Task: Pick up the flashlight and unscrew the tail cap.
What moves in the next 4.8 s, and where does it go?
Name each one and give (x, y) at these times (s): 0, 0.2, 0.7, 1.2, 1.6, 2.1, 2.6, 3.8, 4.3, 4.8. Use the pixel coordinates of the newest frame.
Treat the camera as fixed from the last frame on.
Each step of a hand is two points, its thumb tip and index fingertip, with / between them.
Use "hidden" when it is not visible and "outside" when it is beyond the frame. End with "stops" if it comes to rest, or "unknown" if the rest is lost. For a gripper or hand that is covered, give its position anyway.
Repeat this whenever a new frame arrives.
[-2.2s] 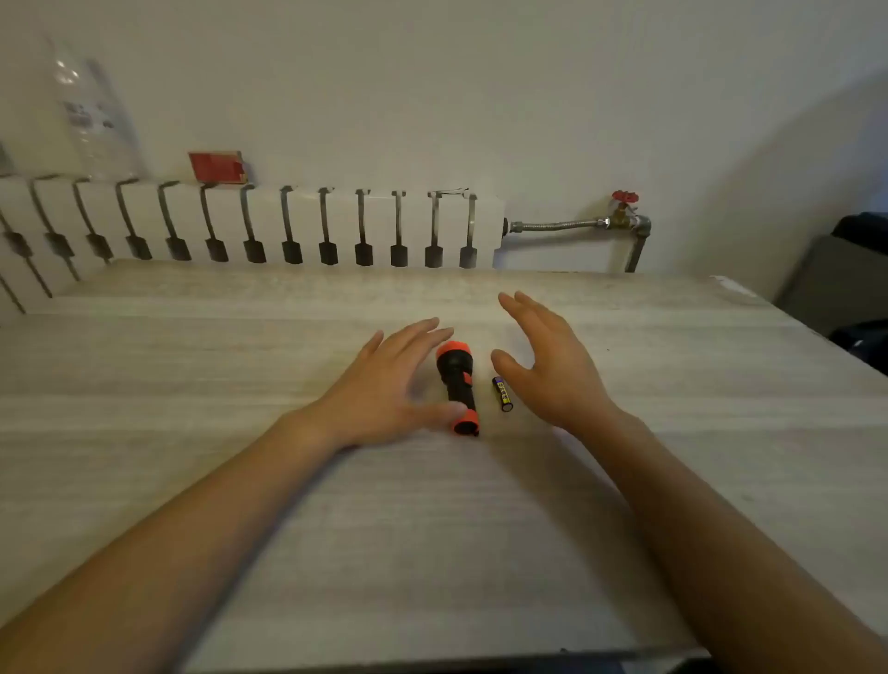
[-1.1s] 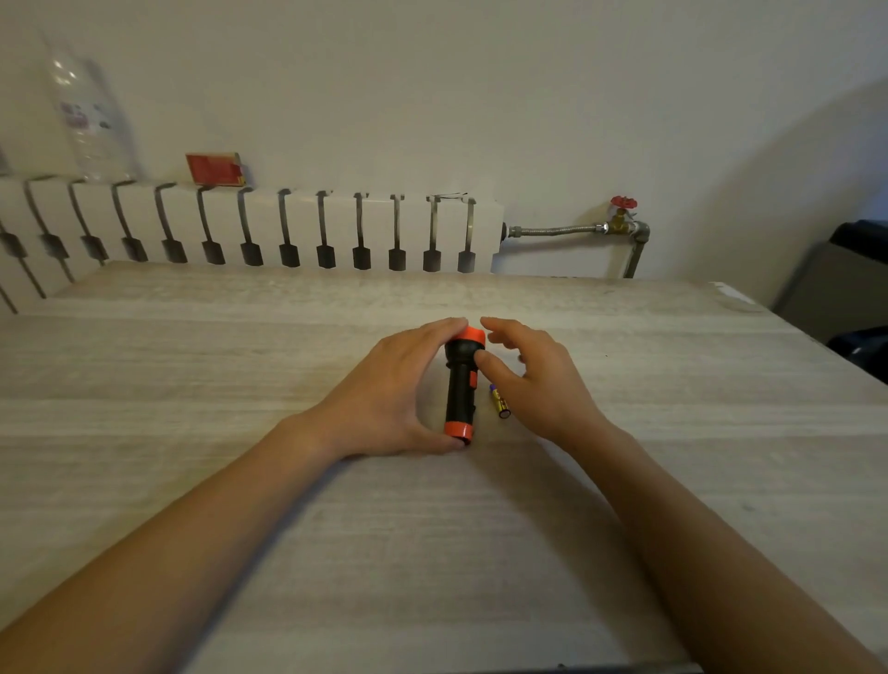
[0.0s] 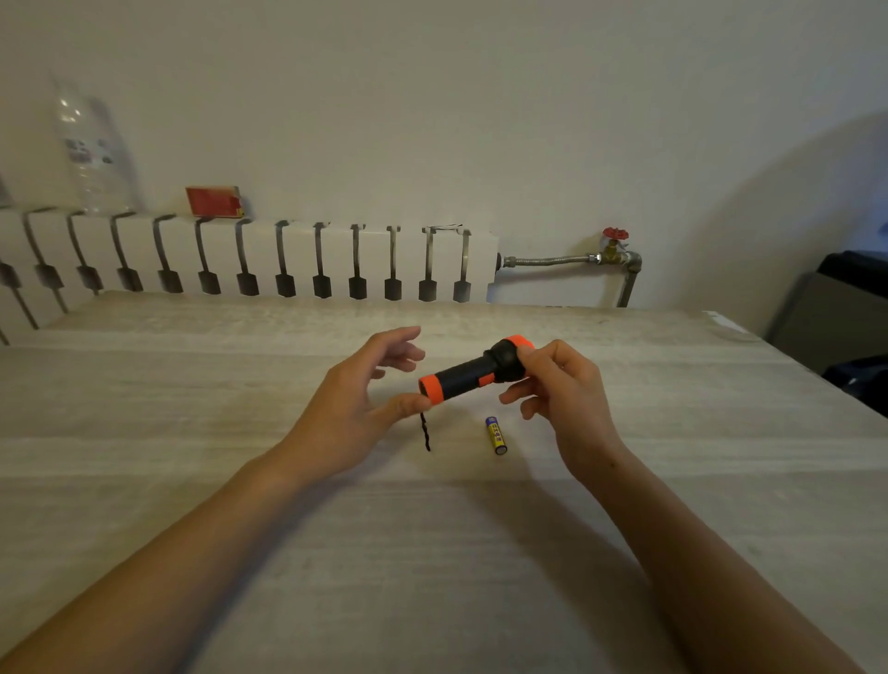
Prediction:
black and orange flashlight: (475, 371) (471, 364) (461, 364) (451, 364) (455, 362) (469, 369) (468, 368) (477, 378) (472, 380) (473, 386)
left hand: (431, 400)/(421, 331) (410, 379)/(419, 347) (413, 376)/(418, 341) (393, 354)/(409, 362) (401, 359)/(409, 350) (416, 377)/(420, 353) (425, 384)/(424, 354) (458, 408)/(450, 371) (455, 412)/(450, 376) (466, 423)/(460, 392)
right hand: (524, 351)/(526, 373) (520, 350)/(518, 344) (512, 350)/(500, 335) (491, 391)/(492, 334) (499, 373)/(496, 336) (523, 337)/(506, 386) (506, 354)/(503, 358) (471, 386)/(510, 332) (469, 397)/(494, 351) (477, 405)/(475, 357)

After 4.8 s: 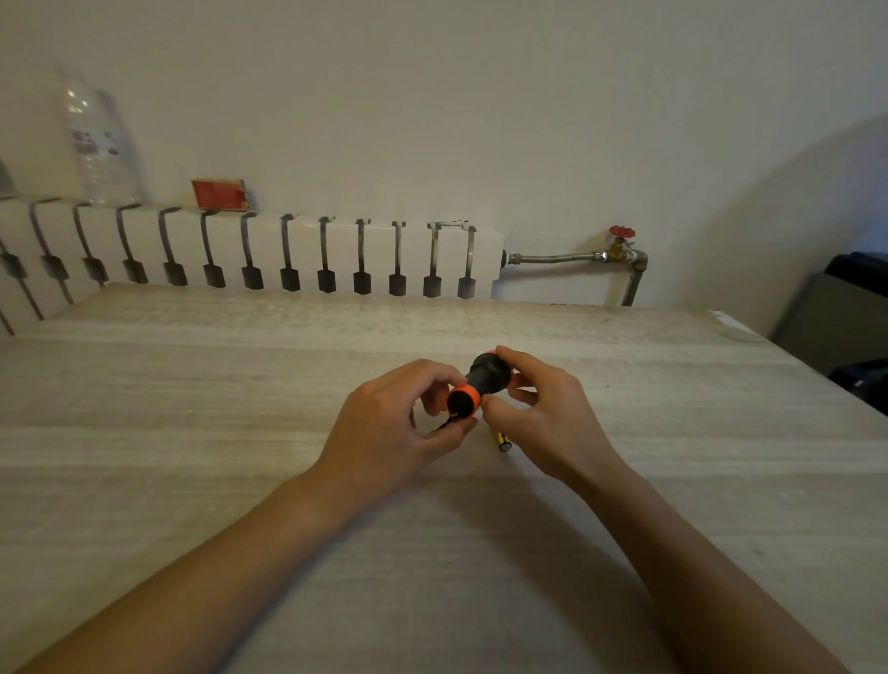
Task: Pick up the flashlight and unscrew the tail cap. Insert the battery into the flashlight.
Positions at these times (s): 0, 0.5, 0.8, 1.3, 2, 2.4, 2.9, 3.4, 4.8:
black and orange flashlight: (479, 382) (476, 386) (475, 387) (466, 387) (464, 396) (460, 394) (439, 392) (434, 397) (433, 402)
black battery cover: hidden hidden hidden hidden (484, 392) (489, 373) (507, 371) (520, 417) (516, 419)
left hand: (472, 419)/(466, 388) (471, 418)/(471, 390) (473, 417)/(472, 391) (462, 403)/(459, 378) (448, 381)/(450, 363) (428, 360)/(437, 341) (407, 344)/(423, 330) stops
right hand: (483, 401)/(481, 353) (487, 400)/(483, 347) (489, 403)/(471, 357) (490, 397)/(484, 333) (500, 384)/(479, 384) (512, 358)/(496, 362) (513, 373)/(515, 350) (527, 413)/(514, 396) (499, 420)/(495, 403)

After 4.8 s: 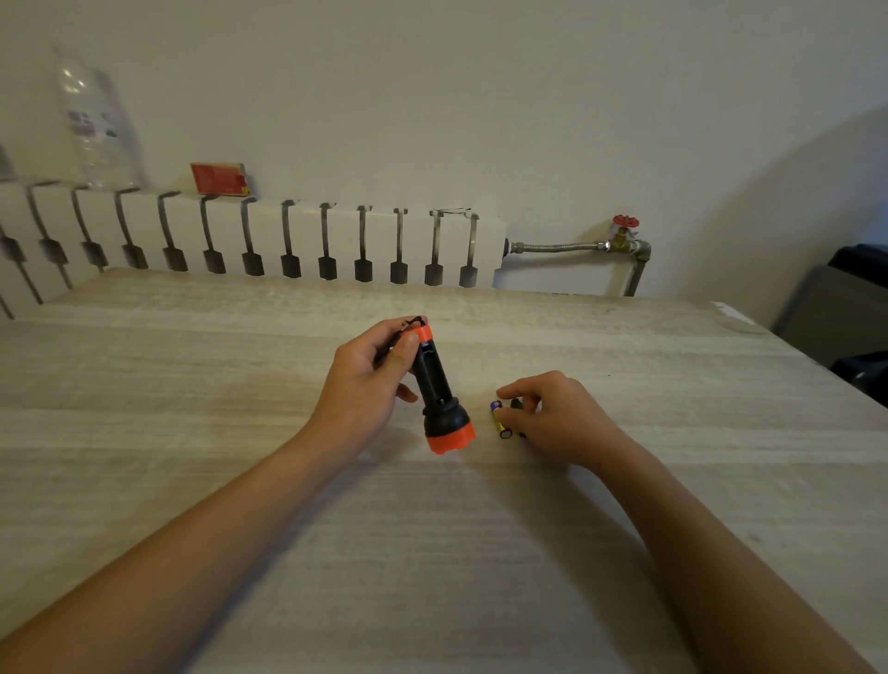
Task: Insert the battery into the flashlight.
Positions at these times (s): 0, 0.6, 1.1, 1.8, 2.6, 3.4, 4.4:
black and orange flashlight: (436, 388) (436, 391) (437, 394) (446, 404) (446, 408) (446, 408) (423, 372)
yellow and blue battery: (501, 420) (492, 423) (485, 399) (466, 381) (448, 396) (443, 395) (414, 360)
left hand: (411, 335)/(430, 321) (410, 336)/(428, 321) (413, 339)/(431, 326) (428, 349)/(440, 341) (432, 352)/(444, 343) (428, 350)/(439, 347) (389, 320)/(406, 326)
right hand: (500, 407)/(497, 391) (485, 418)/(478, 400) (491, 410)/(480, 390) (469, 379)/(478, 354) (459, 394)/(456, 369) (459, 395)/(447, 375) (441, 425)/(444, 371)

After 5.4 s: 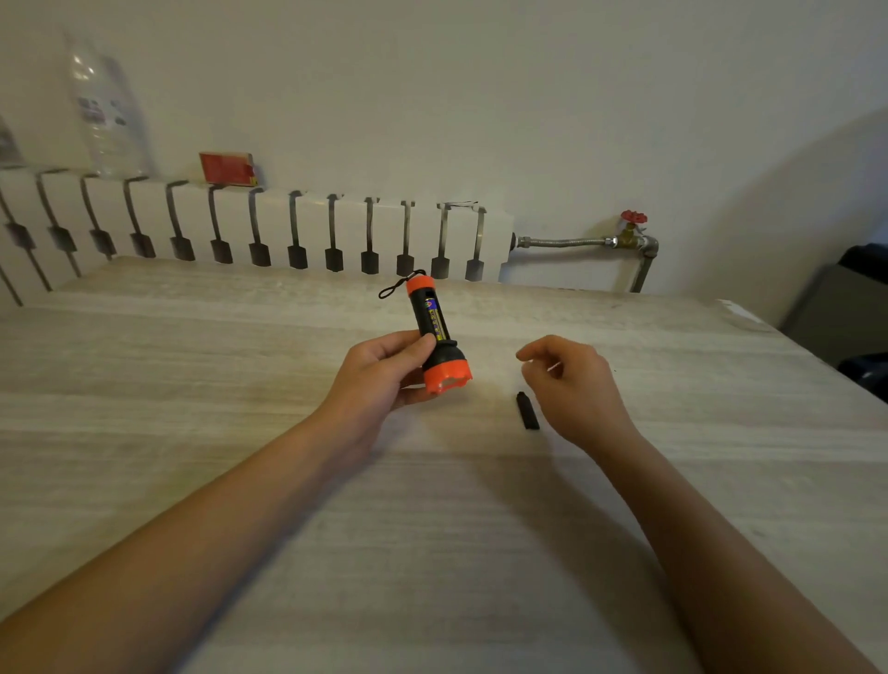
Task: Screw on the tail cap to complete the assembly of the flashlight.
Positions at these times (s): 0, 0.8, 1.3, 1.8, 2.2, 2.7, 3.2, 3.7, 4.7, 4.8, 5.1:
black and orange flashlight: (434, 332) (437, 336) (449, 353) (472, 378) (473, 382) stops
yellow and blue battery: (436, 318) (440, 326) (453, 342) (477, 365) (481, 367) hidden hidden hidden hidden hidden hidden
black battery cover: (527, 410) (530, 408) (502, 371) (491, 365) (488, 370) (486, 373) (482, 372) (479, 369) hidden hidden hidden
left hand: (431, 340)/(446, 341) (426, 347)/(446, 347) (438, 359)/(459, 359) (461, 377)/(477, 361) (464, 380)/(479, 365) (466, 380)/(480, 364) (476, 391)/(480, 371) (476, 389)/(481, 365) (464, 369)/(480, 360) (466, 370)/(475, 360) (470, 365)/(472, 359)
right hand: (533, 360)/(517, 352) (523, 398)/(520, 382) (514, 363)/(515, 347) (508, 356)/(509, 339) (500, 361)/(500, 342) (499, 362)/(497, 346) (492, 367)/(502, 342) (494, 358)/(495, 334) (487, 375)/(489, 341) (485, 382)/(485, 347) (480, 387)/(479, 353)

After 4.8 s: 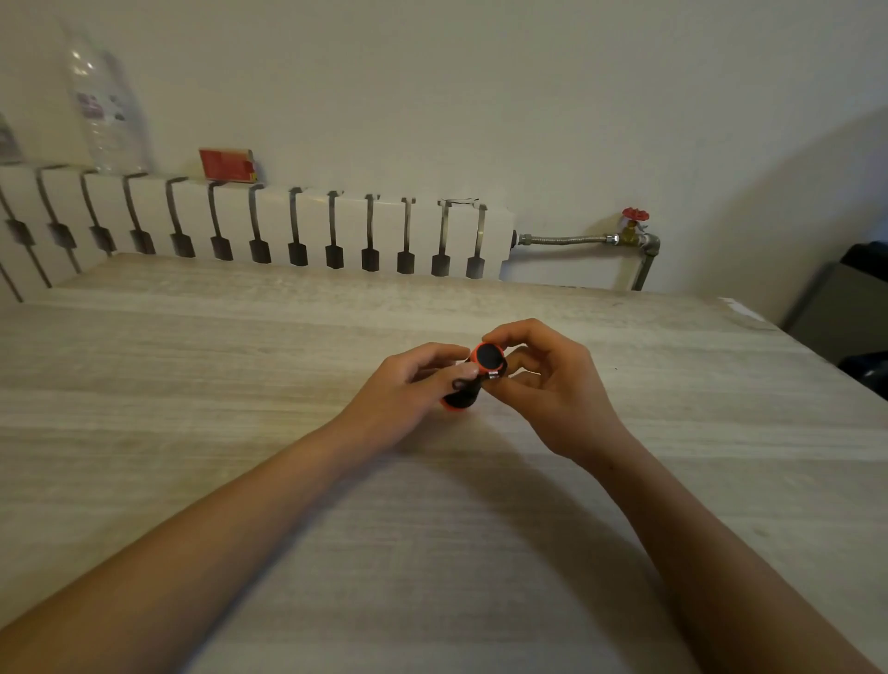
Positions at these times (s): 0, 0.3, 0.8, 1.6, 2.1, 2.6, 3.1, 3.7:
black and orange flashlight: (475, 378) (468, 381) (461, 385) (462, 399) (467, 405) stops
left hand: (467, 367)/(476, 357) (471, 362)/(473, 357) (473, 379)/(466, 351) (471, 440)/(462, 360) (475, 459)/(469, 358) stops
right hand: (486, 379)/(486, 344) (481, 384)/(480, 351) (504, 388)/(485, 360) (505, 432)/(493, 426) (485, 430)/(487, 422) (481, 422)/(498, 416) (482, 417)/(498, 415) (483, 415)/(495, 414)

